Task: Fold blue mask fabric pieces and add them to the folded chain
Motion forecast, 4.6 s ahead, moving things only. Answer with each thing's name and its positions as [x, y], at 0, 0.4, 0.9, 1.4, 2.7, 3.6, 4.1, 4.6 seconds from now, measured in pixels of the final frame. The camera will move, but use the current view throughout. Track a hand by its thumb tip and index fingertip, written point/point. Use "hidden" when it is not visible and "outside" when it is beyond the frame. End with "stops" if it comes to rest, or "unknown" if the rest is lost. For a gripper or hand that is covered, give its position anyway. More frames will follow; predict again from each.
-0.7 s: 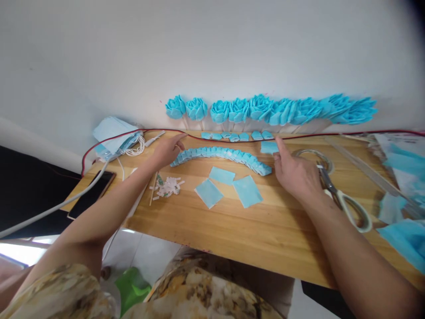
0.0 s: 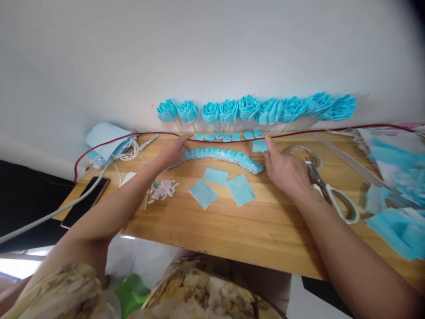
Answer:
left hand: [181, 149]/[190, 134] [186, 148]/[195, 133] [192, 146]/[203, 131] [200, 147]/[211, 133] [222, 146]/[236, 133] [232, 151]/[249, 136] [243, 152]/[261, 141] [247, 161]/[268, 156]

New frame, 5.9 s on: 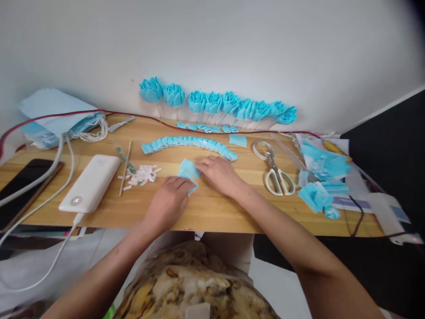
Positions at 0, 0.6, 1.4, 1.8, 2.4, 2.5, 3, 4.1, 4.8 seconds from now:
left hand: [185, 190]/[195, 187] [194, 182]/[200, 181] [188, 175]/[196, 175] [185, 182]/[197, 178] stops
right hand: [203, 170]/[197, 169] [244, 145]/[239, 141] [208, 127]/[201, 125] [202, 127]/[199, 129] [187, 126]/[189, 128] [189, 125]/[188, 128] [187, 126]/[179, 126] [237, 132]/[228, 127] [208, 128]/[207, 130]

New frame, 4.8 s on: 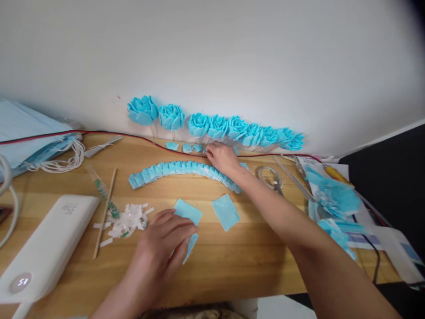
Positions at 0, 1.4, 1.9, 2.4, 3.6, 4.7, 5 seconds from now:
blue mask fabric square: [226, 212] [226, 212] [226, 212] [226, 212] [229, 206] [220, 192] [223, 187]
left hand: [185, 236]/[199, 233] [187, 235]/[200, 235] [186, 235]/[199, 235] [186, 233]/[198, 233] [223, 218]/[215, 185] [216, 192]/[212, 202] [207, 180]/[208, 183]
right hand: [209, 151]/[208, 153] [179, 144]/[175, 142] [177, 145]/[174, 147] [176, 144]/[175, 147] [237, 199]/[238, 195] [235, 189]/[232, 190] [235, 188]/[234, 189]

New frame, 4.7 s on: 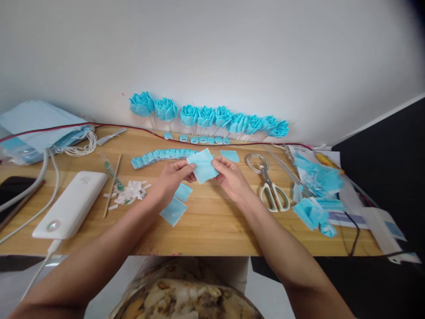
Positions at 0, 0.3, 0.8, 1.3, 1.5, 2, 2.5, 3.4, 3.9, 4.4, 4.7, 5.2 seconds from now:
blue mask fabric square: [203, 166] [205, 162] [193, 164] [195, 163] [195, 164] [198, 161] [194, 162] [207, 156] [194, 158] [197, 162] stops
left hand: [198, 164]/[196, 174] [191, 155]/[193, 159] [190, 163]/[190, 147] [194, 164]/[195, 146] [195, 165]/[197, 148] [197, 163]/[197, 147] [196, 167]/[191, 144] [204, 168]/[204, 164] [197, 163]/[193, 170] [200, 168]/[193, 178] [202, 170]/[194, 182] [202, 170]/[195, 181]
right hand: [212, 161]/[214, 165] [214, 161]/[214, 163] [214, 166]/[204, 160] [207, 170]/[205, 169] [207, 168]/[207, 170] [209, 165]/[210, 168] [207, 166]/[207, 162] [211, 163]/[211, 146] [217, 162]/[215, 145] [206, 172]/[203, 174] [205, 169]/[207, 170] [207, 167]/[209, 169]

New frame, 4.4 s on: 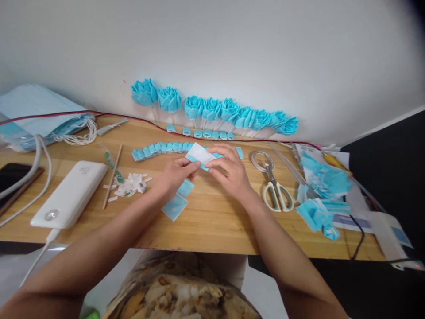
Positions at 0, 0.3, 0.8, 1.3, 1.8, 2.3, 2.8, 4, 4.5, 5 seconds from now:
blue mask fabric square: [201, 157] [201, 158] [202, 158] [204, 157] [205, 160] [207, 159] [208, 170] [208, 173] [206, 168] [205, 166]
right hand: [209, 168]/[206, 170] [209, 164]/[210, 166] [210, 163]/[212, 164] [210, 163]/[210, 150] [206, 167]/[204, 151] [208, 165]/[206, 156] [211, 163]/[211, 163] [216, 167]/[208, 167] [222, 155]/[211, 147] [209, 160]/[212, 169]

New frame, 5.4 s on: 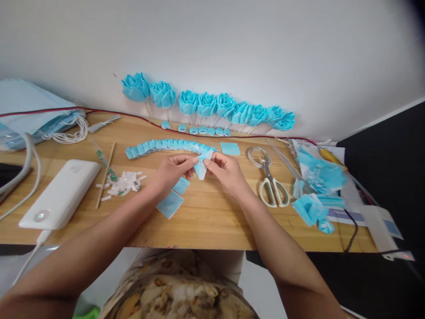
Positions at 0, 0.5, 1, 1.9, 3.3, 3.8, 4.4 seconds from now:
blue mask fabric square: [202, 165] [197, 157] [198, 157] [201, 155] [202, 162] [203, 161] [200, 164]
right hand: [204, 160]/[209, 168] [199, 164]/[201, 165] [202, 162]/[202, 162] [206, 161]/[206, 165] [201, 162]/[207, 169] [202, 160]/[209, 167] [210, 153]/[205, 158]

